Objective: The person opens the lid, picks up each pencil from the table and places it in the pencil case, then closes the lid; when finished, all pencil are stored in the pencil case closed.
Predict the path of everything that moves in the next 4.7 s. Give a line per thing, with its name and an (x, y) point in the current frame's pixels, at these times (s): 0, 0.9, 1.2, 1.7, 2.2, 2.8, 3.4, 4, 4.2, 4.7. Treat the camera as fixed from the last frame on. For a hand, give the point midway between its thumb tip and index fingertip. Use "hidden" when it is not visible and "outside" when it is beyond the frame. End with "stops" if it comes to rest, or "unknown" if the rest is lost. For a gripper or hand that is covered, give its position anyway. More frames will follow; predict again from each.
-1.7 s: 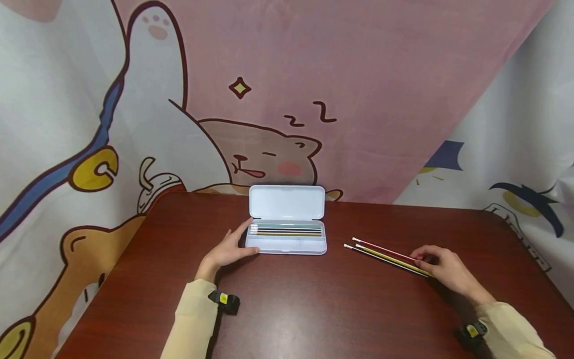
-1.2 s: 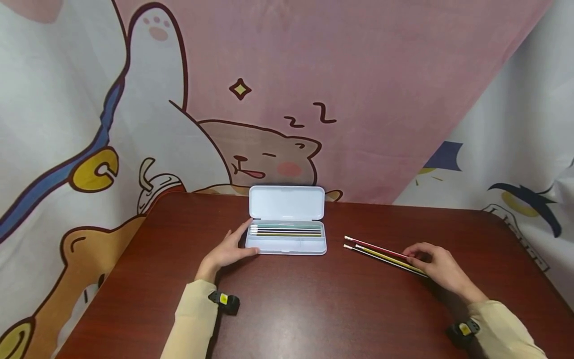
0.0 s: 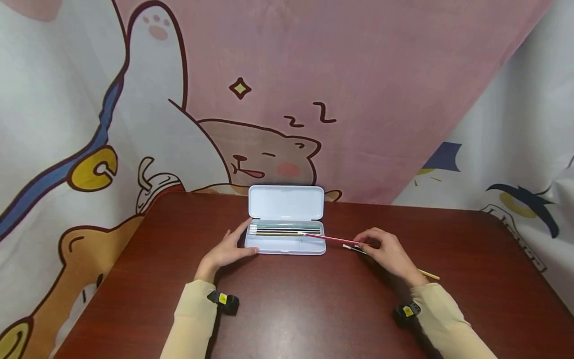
red pencil: (334, 239) (290, 234) (285, 230) stops
right hand: (364, 245) (321, 234) (311, 232) (313, 228) (338, 235) (377, 253) (406, 260) (427, 271) (431, 275) (431, 274)

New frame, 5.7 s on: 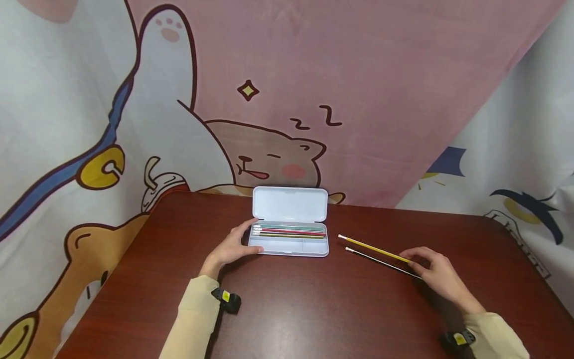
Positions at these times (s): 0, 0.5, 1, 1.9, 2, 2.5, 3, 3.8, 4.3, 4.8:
yellow pencil: (378, 250) (356, 247) (338, 243) (299, 234) (295, 234) (289, 232) stops
right hand: (412, 260) (391, 257) (372, 251) (338, 238) (334, 237) (326, 235) (323, 235) (342, 235) (369, 245) (394, 258)

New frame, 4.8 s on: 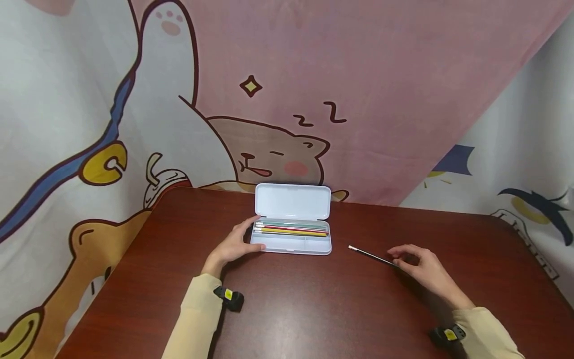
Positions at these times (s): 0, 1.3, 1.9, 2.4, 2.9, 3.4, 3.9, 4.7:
black pencil: (389, 262) (380, 256) (351, 248) (324, 242) (299, 233) (290, 231) stops
right hand: (398, 257) (401, 263) (372, 253) (345, 245) (320, 235) (308, 233) (308, 233) (335, 217)

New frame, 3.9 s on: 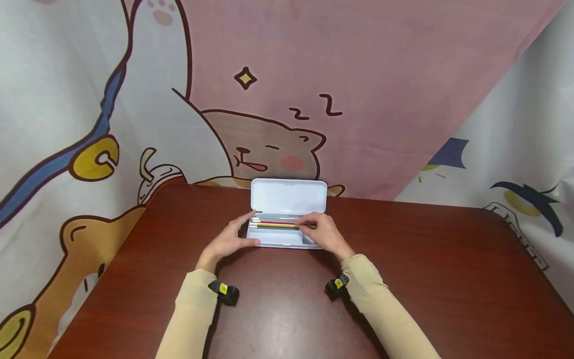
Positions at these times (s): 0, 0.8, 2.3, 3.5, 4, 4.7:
white hinged pencil case: (287, 216) (287, 216) (288, 223) (287, 229) stops
right hand: (305, 228) (331, 212) (335, 205) (333, 226) (333, 232) (331, 236)

